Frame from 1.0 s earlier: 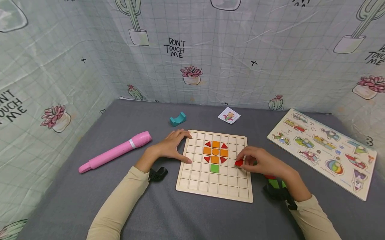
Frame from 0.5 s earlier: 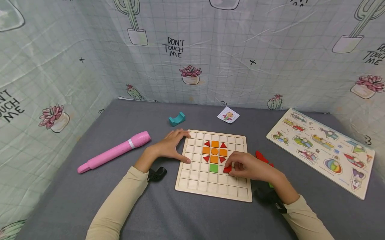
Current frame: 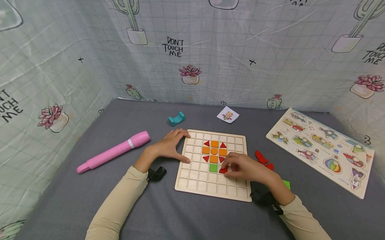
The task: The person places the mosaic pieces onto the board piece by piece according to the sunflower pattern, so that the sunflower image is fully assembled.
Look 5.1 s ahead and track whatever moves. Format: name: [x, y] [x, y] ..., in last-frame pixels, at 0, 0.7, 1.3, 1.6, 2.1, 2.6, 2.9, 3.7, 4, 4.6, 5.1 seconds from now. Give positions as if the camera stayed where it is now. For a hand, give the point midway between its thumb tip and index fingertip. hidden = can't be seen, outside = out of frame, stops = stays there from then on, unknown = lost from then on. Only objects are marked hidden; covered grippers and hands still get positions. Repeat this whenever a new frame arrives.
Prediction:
red quarter-circle mosaic piece: [259, 155] [259, 155] [259, 155] [259, 155] [259, 155] [258, 155] [257, 153] [254, 153] [255, 153] [245, 159] [235, 166]
right hand: [222, 174] [221, 173] [231, 170] [240, 164] [254, 157] [256, 156] [256, 154] [254, 155] [254, 155] [243, 161] [233, 169]

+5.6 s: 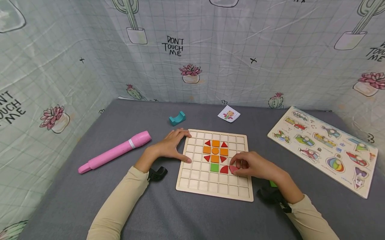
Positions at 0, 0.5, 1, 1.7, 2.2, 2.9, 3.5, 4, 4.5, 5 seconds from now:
red quarter-circle mosaic piece: [263, 161] [263, 161] [263, 161] [263, 161] [263, 162] [257, 157] [253, 158] [238, 162] [221, 165] [208, 168]
right hand: [231, 170] [230, 172] [233, 171] [256, 169] [261, 164] [255, 160] [251, 160] [236, 166] [220, 169] [207, 171]

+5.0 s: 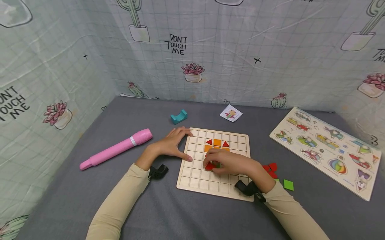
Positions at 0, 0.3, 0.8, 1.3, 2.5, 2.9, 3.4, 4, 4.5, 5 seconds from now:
red quarter-circle mosaic piece: [266, 168] [266, 168] [266, 168] [266, 168] [266, 168] [266, 168] [266, 168] [266, 168] [266, 168] [259, 163]
right hand: [208, 171] [206, 171] [205, 170] [202, 170] [203, 169] [208, 167] [229, 164] [251, 166] [261, 170] [257, 166]

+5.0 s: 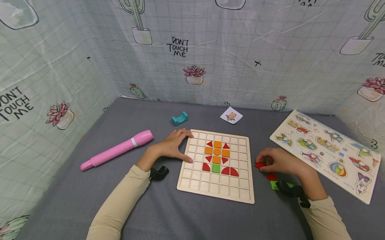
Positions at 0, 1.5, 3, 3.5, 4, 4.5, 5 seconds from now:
red quarter-circle mosaic piece: [260, 165] [225, 164] [198, 166] stops
right hand: [257, 168] [224, 166] [198, 169] [196, 169] [198, 169] [215, 170] [238, 167]

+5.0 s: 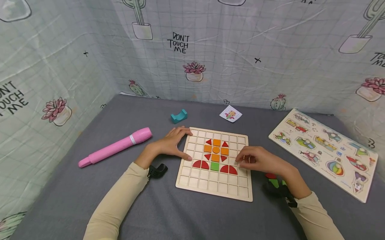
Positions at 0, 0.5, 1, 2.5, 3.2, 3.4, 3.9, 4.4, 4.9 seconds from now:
green square mosaic piece: [274, 183] [274, 183] [274, 183] [258, 172] [256, 172] [252, 170] [237, 170] [224, 174] [218, 176]
right hand: [237, 165] [256, 171] [270, 180] [255, 175] [252, 174] [249, 173] [233, 173] [220, 177] [216, 180]

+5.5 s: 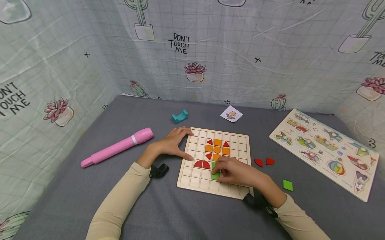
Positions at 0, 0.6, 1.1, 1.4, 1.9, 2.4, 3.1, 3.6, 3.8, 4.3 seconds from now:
red quarter-circle mosaic piece: [259, 162] [259, 162] [259, 162] [259, 162] [258, 161] [256, 160] [235, 164] [225, 175] stops
right hand: [214, 179] [226, 176] [245, 167] [254, 163] [256, 163] [254, 162] [233, 168] [224, 178] stops

